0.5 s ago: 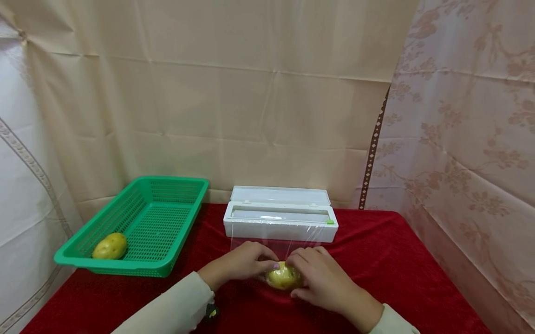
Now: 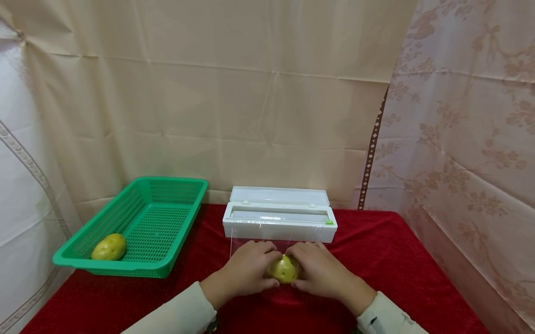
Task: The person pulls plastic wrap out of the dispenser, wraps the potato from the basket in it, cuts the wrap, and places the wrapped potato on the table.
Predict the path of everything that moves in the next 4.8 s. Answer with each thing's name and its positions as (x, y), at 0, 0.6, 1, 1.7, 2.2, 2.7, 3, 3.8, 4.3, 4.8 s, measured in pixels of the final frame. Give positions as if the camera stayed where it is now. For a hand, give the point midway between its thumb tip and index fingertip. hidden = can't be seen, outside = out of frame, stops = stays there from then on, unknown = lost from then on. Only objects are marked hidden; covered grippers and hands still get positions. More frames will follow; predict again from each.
yellow potato: (285, 269) (283, 261) (283, 258) (286, 258) (290, 260) stops
clear plastic wrap sheet: (280, 241) (281, 238) (280, 238) (285, 242) (309, 252) stops
left hand: (281, 269) (278, 264) (278, 261) (278, 257) (292, 240) (316, 222) (325, 220) stops
right hand: (288, 271) (287, 262) (288, 261) (300, 248) (328, 219) (326, 222) (327, 223) stops

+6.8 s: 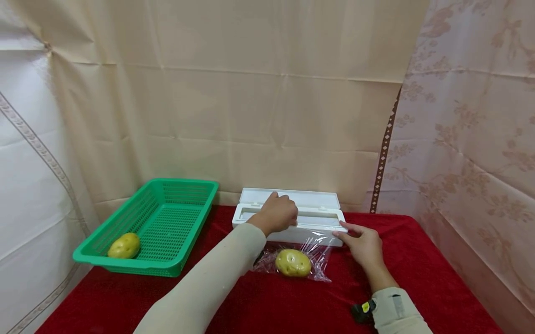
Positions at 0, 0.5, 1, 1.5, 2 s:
left hand: (296, 224) (290, 222) (272, 221) (255, 221) (239, 220)

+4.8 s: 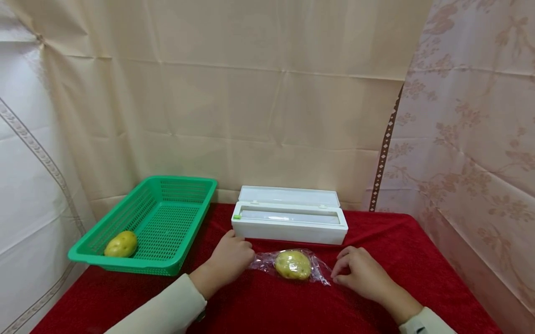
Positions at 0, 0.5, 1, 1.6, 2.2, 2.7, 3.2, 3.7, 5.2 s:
yellow potato: (293, 264) (293, 264) (293, 266) (295, 278) (295, 278) (294, 281) (290, 285) stops
clear plastic wrap sheet: (292, 264) (291, 265) (294, 266) (295, 278) (296, 278) (294, 280) (290, 284) (292, 283) (291, 277)
left hand: (247, 260) (265, 256) (276, 268) (277, 278) (283, 288) (285, 281) (286, 283) (289, 278) (288, 292)
right hand: (334, 279) (323, 254) (309, 269) (316, 291) (308, 265) (308, 277) (300, 290) (298, 305) (297, 290)

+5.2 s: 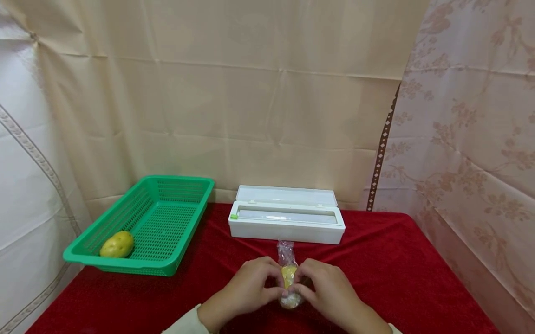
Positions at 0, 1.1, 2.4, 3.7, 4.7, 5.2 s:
yellow potato: (290, 286) (289, 283) (280, 282) (285, 292) (285, 282) (284, 283)
clear plastic wrap sheet: (288, 276) (286, 274) (287, 271) (299, 307) (288, 299) (285, 288)
left hand: (286, 292) (283, 286) (283, 280) (284, 288) (280, 288) (286, 290)

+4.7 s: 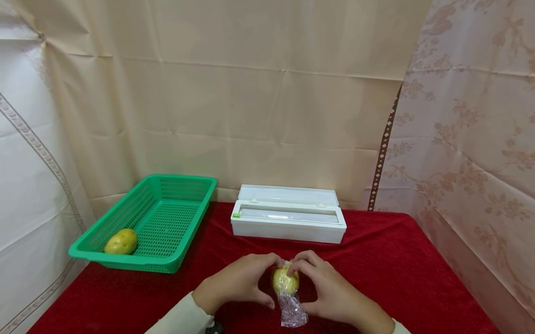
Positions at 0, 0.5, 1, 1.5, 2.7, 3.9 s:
clear plastic wrap sheet: (289, 297) (286, 286) (287, 280) (286, 280) (288, 283) (288, 285)
left hand: (281, 286) (287, 288) (287, 286) (284, 284) (287, 274) (290, 286)
right hand: (293, 292) (290, 287) (292, 281) (295, 283) (288, 282) (293, 280)

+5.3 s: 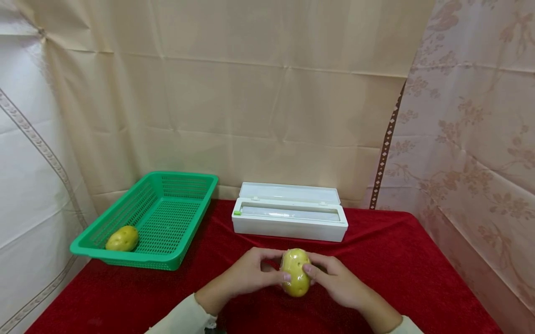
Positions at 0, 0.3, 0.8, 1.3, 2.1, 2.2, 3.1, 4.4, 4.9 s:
yellow potato: (295, 272) (295, 270) (295, 260) (296, 260) (322, 253) (329, 252) (371, 255) (381, 263) (382, 264)
clear plastic wrap sheet: (294, 272) (295, 270) (295, 261) (296, 261) (322, 254) (329, 253) (370, 258) (380, 266) (381, 266)
left hand: (292, 265) (290, 269) (287, 261) (288, 262) (314, 253) (321, 252) (361, 258) (370, 265) (331, 246)
right hand: (300, 262) (302, 255) (296, 258) (296, 264) (323, 257) (330, 255) (379, 254) (394, 261) (389, 245)

